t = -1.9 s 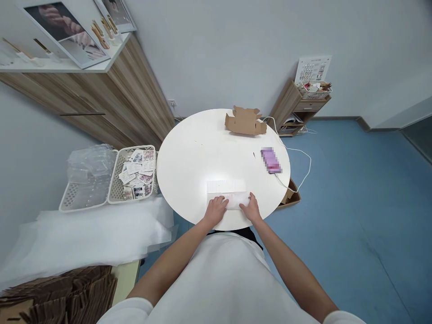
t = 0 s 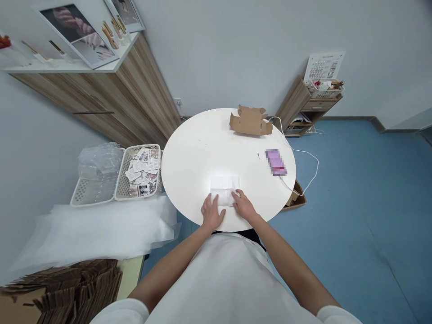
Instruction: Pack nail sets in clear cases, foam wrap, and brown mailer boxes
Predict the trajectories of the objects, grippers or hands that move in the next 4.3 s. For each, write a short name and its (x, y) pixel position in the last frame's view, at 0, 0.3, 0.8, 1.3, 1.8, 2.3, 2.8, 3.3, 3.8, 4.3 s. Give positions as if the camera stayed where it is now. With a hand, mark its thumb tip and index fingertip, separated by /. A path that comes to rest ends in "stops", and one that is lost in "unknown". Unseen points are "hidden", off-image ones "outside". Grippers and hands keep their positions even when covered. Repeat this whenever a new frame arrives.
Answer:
white foam wrap around a nail case: (225, 193) (223, 193) (225, 191) (229, 191) (230, 191) (230, 191) (229, 204) (229, 198) stops
left hand: (224, 211)/(222, 199) (215, 202)/(204, 199) (220, 201)/(220, 198) (231, 209)/(234, 200) (229, 204)/(231, 197) (231, 205)/(232, 194) (230, 214)/(230, 208) (224, 203)/(223, 198) (223, 198)/(222, 193) (223, 203)/(224, 195)
right hand: (236, 205)/(231, 193) (234, 205)/(230, 193) (232, 205)/(230, 192) (234, 200)/(231, 193) (234, 198)/(233, 194) (233, 208)/(229, 193) (232, 221)/(229, 208) (233, 200)/(235, 204) (235, 198)/(237, 191) (234, 208)/(232, 198)

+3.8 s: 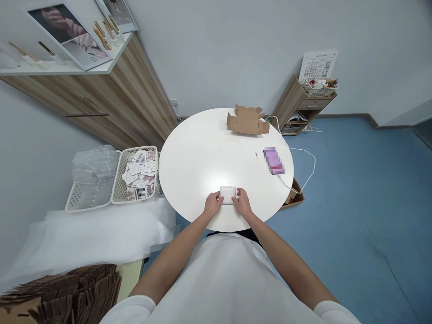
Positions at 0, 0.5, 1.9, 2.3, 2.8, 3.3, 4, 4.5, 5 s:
white foam wrap around a nail case: (227, 195) (227, 195) (227, 194) (225, 192) (196, 184) (176, 172) stops
left hand: (222, 198)/(221, 194) (222, 204)/(223, 195) (220, 200)/(216, 196) (219, 198)/(218, 193) (191, 193)/(188, 187) (174, 185)/(169, 176) (173, 185)/(168, 175) (172, 188)/(167, 179) (172, 196)/(172, 190)
right hand: (234, 198)/(236, 190) (233, 208)/(232, 197) (241, 203)/(239, 195) (233, 198)/(231, 191) (200, 190)/(202, 183) (178, 180)/(182, 172) (177, 179)/(182, 171) (183, 183)/(187, 175) (191, 194)/(193, 191)

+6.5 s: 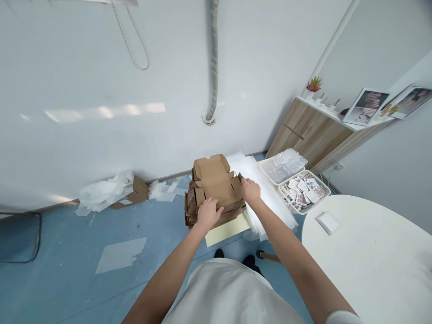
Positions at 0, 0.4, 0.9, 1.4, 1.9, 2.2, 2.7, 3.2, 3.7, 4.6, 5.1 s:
brown cardboard mailer box: (216, 181) (216, 179) (216, 180) (216, 180) (219, 185) (224, 191) (286, 211) (393, 314) outside (390, 322) (388, 317)
left hand: (222, 207)/(218, 203) (221, 206)/(219, 203) (218, 203)/(218, 205) (218, 197)/(218, 199) (219, 207)/(222, 208) (227, 221)/(231, 221) (265, 231)/(245, 208) (342, 284)/(336, 270) (349, 290)/(351, 283) (347, 316)/outside (354, 312)/(383, 311)
right hand: (244, 187)/(244, 186) (245, 182)/(246, 182) (243, 192)/(243, 188) (228, 212)/(230, 205) (245, 193)/(249, 184) (255, 197)/(251, 198) (334, 234)/(324, 223) outside outside outside outside

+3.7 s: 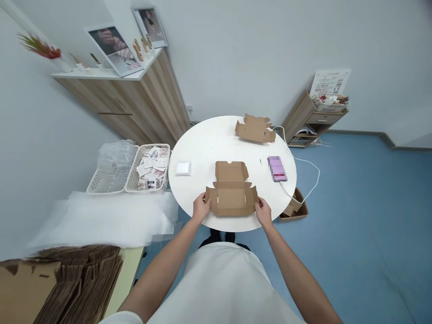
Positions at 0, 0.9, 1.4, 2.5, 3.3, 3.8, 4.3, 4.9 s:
brown cardboard mailer box: (232, 192) (231, 189) (230, 187) (224, 192) stops
left hand: (209, 201)/(210, 193) (220, 212)/(226, 209) (221, 205)/(226, 187) (204, 204)/(201, 194) (206, 201)/(207, 199) (209, 203)/(206, 193) (213, 218)/(212, 190) (215, 216)/(212, 190)
right hand: (257, 203)/(255, 198) (247, 186)/(246, 179) (247, 186)/(240, 182) (234, 214)/(233, 191) (228, 222)/(228, 194) (229, 221)/(228, 194) (231, 215)/(236, 192) (247, 205)/(244, 199)

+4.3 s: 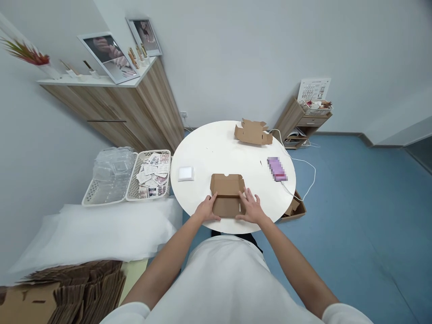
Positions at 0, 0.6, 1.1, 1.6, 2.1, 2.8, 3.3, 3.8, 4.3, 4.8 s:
brown cardboard mailer box: (227, 196) (228, 195) (228, 194) (227, 194) (228, 193) (233, 190) (243, 181) stops
left hand: (221, 221)/(217, 193) (222, 219)/(217, 193) (224, 220)/(218, 194) (224, 220)/(218, 194) (218, 210)/(214, 198) (222, 208)/(219, 198) (236, 201)/(231, 189) (227, 199)/(220, 193) (184, 179)/(176, 176) (183, 182)/(181, 176)
right hand: (239, 217)/(241, 193) (253, 205)/(249, 200) (243, 207)/(242, 201) (243, 204)/(243, 203) (244, 205)/(244, 203) (248, 201)/(248, 199) (260, 194)/(258, 191) (262, 195)/(264, 188) (197, 178)/(200, 175) (194, 177)/(195, 175)

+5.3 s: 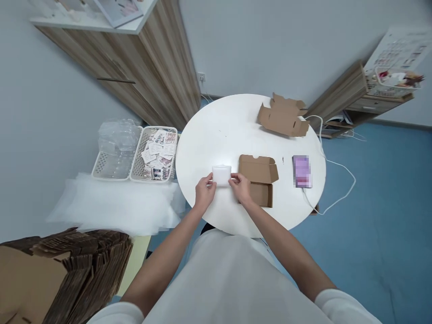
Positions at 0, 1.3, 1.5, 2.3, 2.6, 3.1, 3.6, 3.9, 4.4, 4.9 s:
white foam wrap around a nail case: (221, 176) (269, 202) (269, 201) (269, 201) (269, 201) hidden hidden hidden hidden hidden
brown cardboard mailer box: (258, 181) (258, 181) (258, 181) (255, 180) (255, 191) (254, 197) (254, 197) (254, 198) (257, 192) (257, 185)
left hand: (215, 183)/(213, 173) (247, 192)/(245, 188) (237, 172)/(236, 175) (238, 183)/(240, 174) (235, 193)/(241, 187) (244, 201)/(236, 194) (241, 209)/(239, 197) (248, 213)/(243, 196) (245, 198)/(244, 192) (240, 191)/(243, 179)
right hand: (231, 181)/(230, 176) (273, 195)/(270, 190) (284, 179)/(279, 180) (277, 182)/(273, 172) (281, 200)/(273, 185) (276, 203)/(274, 197) (275, 212)/(272, 201) (276, 213)/(272, 202) (281, 195)/(277, 196) (277, 179)/(274, 184)

